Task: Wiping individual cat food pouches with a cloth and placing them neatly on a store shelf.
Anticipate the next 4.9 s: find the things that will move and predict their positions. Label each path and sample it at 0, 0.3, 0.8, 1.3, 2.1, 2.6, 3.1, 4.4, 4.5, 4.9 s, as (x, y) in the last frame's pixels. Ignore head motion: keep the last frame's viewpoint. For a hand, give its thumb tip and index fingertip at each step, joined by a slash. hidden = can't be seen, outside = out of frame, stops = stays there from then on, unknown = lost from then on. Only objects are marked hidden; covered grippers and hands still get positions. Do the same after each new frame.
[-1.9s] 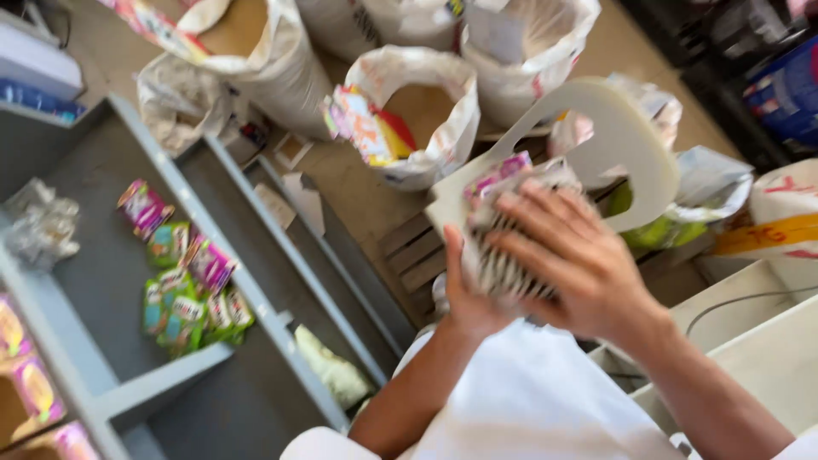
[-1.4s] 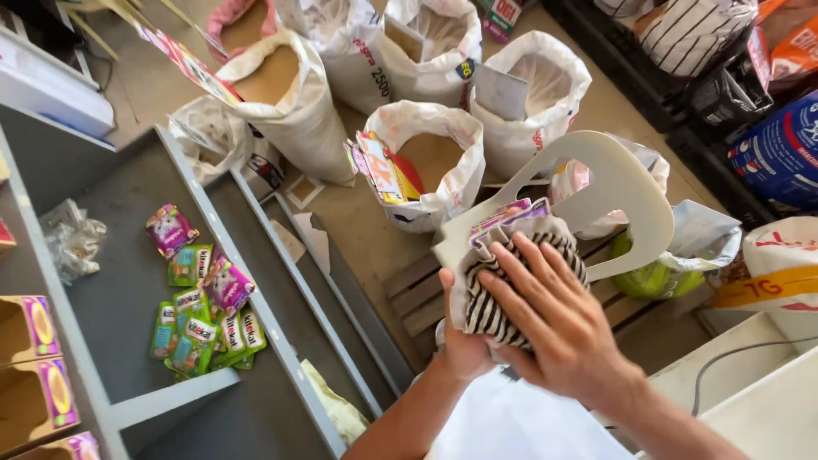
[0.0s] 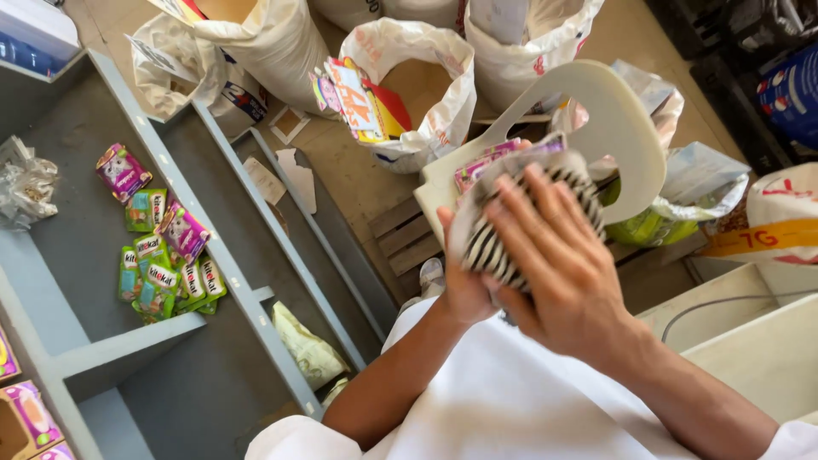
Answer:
black and white striped cloth: (527, 220) (566, 199) (636, 149) (588, 149) (563, 148) (490, 204) (454, 210) (418, 228) (419, 204) (416, 204)
purple Whiskas cat food pouch: (518, 160) (536, 157) (535, 163) (534, 168) (510, 149) (483, 148) (444, 171) (422, 180) (407, 183) (387, 168)
left hand: (437, 220)/(514, 199) (465, 204)/(535, 153) (508, 195)/(589, 164) (467, 209)/(540, 152) (455, 192)/(520, 138) (411, 175)/(482, 122) (398, 191)/(451, 173) (358, 204)/(427, 186) (356, 206)/(417, 189) (362, 188)/(405, 152)
right hand: (488, 261)/(500, 195) (536, 250)/(534, 182) (608, 204)/(604, 134) (569, 201)/(560, 137) (545, 201)/(538, 137) (467, 236)/(475, 174) (435, 250)/(445, 191) (400, 270)/(397, 211) (404, 248)/(406, 191) (407, 256)/(401, 201)

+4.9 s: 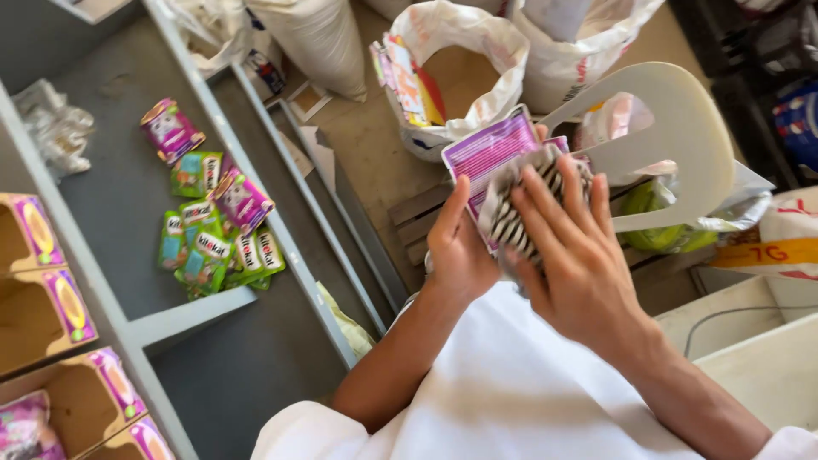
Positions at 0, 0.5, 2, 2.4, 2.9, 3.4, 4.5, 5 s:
black and white striped cloth: (527, 208) (515, 221) (545, 220) (544, 239) (510, 198) (509, 209) (740, 158) (724, 172)
purple Whiskas cat food pouch: (493, 166) (477, 172) (472, 195) (476, 195) (487, 168) (498, 140) (663, 128) (570, 195)
left hand: (464, 185)/(513, 151) (443, 173)/(501, 129) (430, 187)/(484, 154) (431, 176)/(494, 138) (432, 200)/(505, 167) (413, 186)/(509, 153) (606, 175)/(710, 137) (599, 204)/(664, 142)
right hand: (508, 263)/(510, 204) (506, 275)/(498, 217) (565, 236)/(549, 185) (548, 284)/(531, 233) (487, 240)/(495, 166) (478, 264)/(479, 187) (709, 198)/(725, 132) (710, 217)/(696, 151)

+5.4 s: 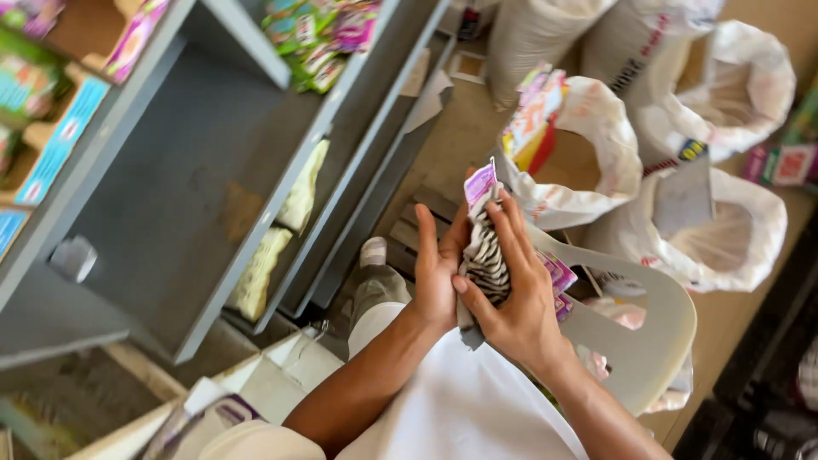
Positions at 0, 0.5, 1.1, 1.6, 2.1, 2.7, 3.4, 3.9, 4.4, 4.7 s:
black and white striped cloth: (486, 262) (461, 248) (442, 245) (442, 210) (457, 195) (346, 135) (318, 136) (304, 137) (441, 218) (546, 282)
purple Whiskas cat food pouch: (481, 192) (417, 210) (391, 211) (294, 205) (314, 81) (181, 28) outside (166, 27) outside hidden
left hand: (420, 214)/(492, 186) (316, 235)/(338, 205) (296, 232)/(293, 207) (292, 224)/(285, 202) (318, 103)/(292, 43) (193, 53)/(174, 36) outside outside (414, 149)/(391, 183) (468, 232)/(456, 241)
right hand: (464, 283)/(489, 210) (436, 234)/(442, 231) (422, 234)/(427, 224) (444, 165)/(447, 180) (436, 157)/(429, 173) (329, 117)/(314, 91) (305, 138)/(273, 68) (296, 138)/(264, 70) (427, 200)/(434, 199) (574, 251)/(565, 273)

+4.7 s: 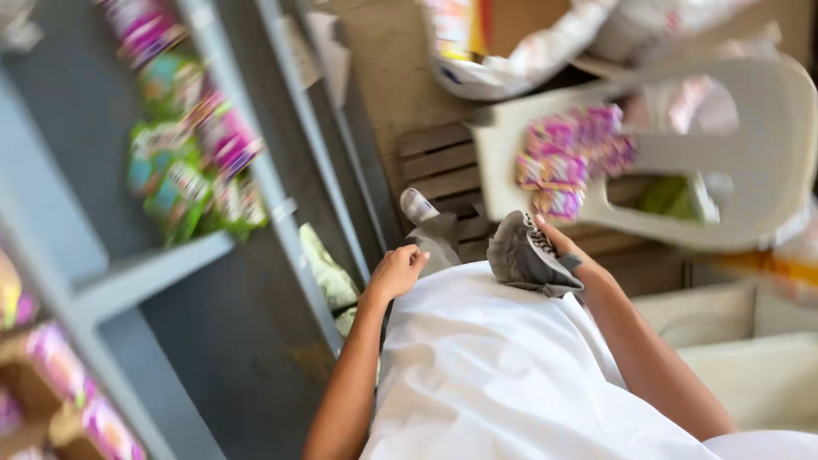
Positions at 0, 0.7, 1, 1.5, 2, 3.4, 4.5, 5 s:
black and white striped cloth: (527, 258) (584, 293) (618, 301) (636, 288) (702, 259) (642, 202) (640, 220) (645, 208)
purple Whiskas cat food pouch: (550, 137) (550, 137) (560, 137) (556, 142) (626, 170) (580, 193) (579, 174) (565, 182)
left hand: (423, 257)/(419, 269) (532, 170)/(531, 162) (548, 142)/(557, 110) (546, 150)/(540, 145) (611, 162)/(640, 154) (521, 159)/(618, 187) (493, 152)/(621, 166) (499, 161)/(607, 176)
right hand: (533, 205)/(539, 235) (609, 272)/(582, 270) (631, 275)/(610, 280) (668, 269)/(636, 265) (770, 258)/(725, 228) (558, 232)/(627, 178) (554, 241)/(632, 186) (553, 241)/(622, 181)

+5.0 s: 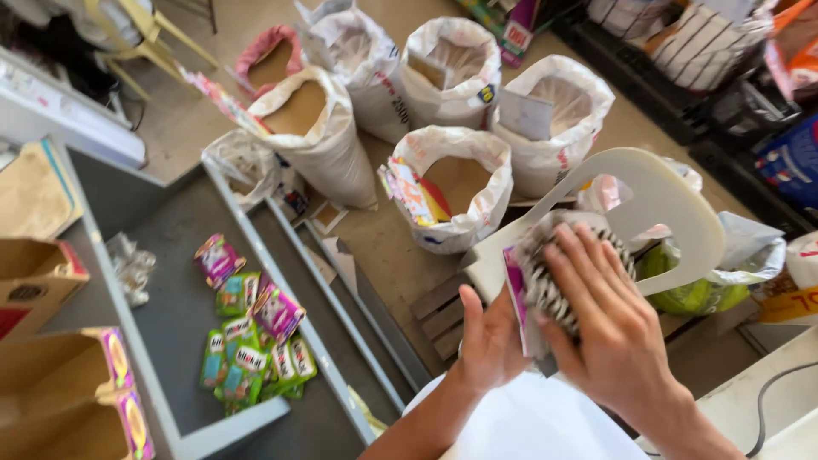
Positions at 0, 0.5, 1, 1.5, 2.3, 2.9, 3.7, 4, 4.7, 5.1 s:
black and white striped cloth: (565, 271) (538, 278) (541, 290) (541, 299) (548, 295) (543, 300) (549, 301) (566, 297) (561, 301) (586, 282)
purple Whiskas cat food pouch: (519, 284) (511, 294) (538, 243) (546, 241) (537, 246) (552, 240) (528, 245) (546, 251) (570, 246) (544, 267)
left hand: (465, 292)/(542, 265) (459, 296)/(529, 266) (469, 296)/(540, 258) (460, 284)/(531, 261) (454, 281)/(535, 262) (465, 275)/(539, 250) (442, 264)/(539, 242) (462, 266)/(553, 257) (476, 267)/(560, 257) (469, 264)/(560, 246)
right hand: (530, 326)/(537, 263) (519, 331)/(513, 269) (527, 334)/(523, 271) (508, 343)/(512, 278) (522, 329)/(530, 269) (510, 345)/(515, 280) (522, 342)/(536, 278) (535, 337)/(552, 273) (539, 337)/(545, 282) (551, 335)/(563, 272)

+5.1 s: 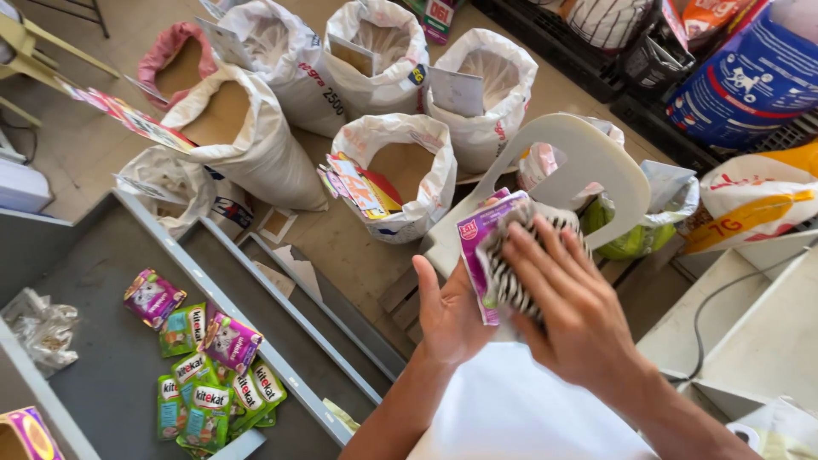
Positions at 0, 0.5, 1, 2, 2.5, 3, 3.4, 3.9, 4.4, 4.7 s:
black and white striped cloth: (527, 258) (526, 270) (502, 304) (534, 285) (558, 263) (651, 242) (699, 230) (794, 190) (759, 165) (724, 157)
purple Whiskas cat food pouch: (488, 249) (495, 248) (485, 243) (471, 240) (502, 220) (583, 210) (639, 182) (731, 131) (703, 144) hidden
left hand: (415, 260)/(500, 226) (428, 267)/(505, 232) (432, 253)/(501, 217) (432, 236)/(481, 189) (460, 215)/(506, 171) (542, 214)/(581, 174) (609, 189)/(600, 148) (680, 124)/(680, 77) (677, 148)/(726, 105) (646, 174)/(651, 143)
right hand: (503, 316)/(503, 253) (508, 326)/(505, 267) (490, 348)/(483, 286) (528, 335)/(509, 283) (572, 299)/(548, 257) (619, 218)/(627, 227) (681, 188)/(689, 207) (778, 141)/(776, 161) (749, 217)/(735, 155) (711, 200)/(695, 155)

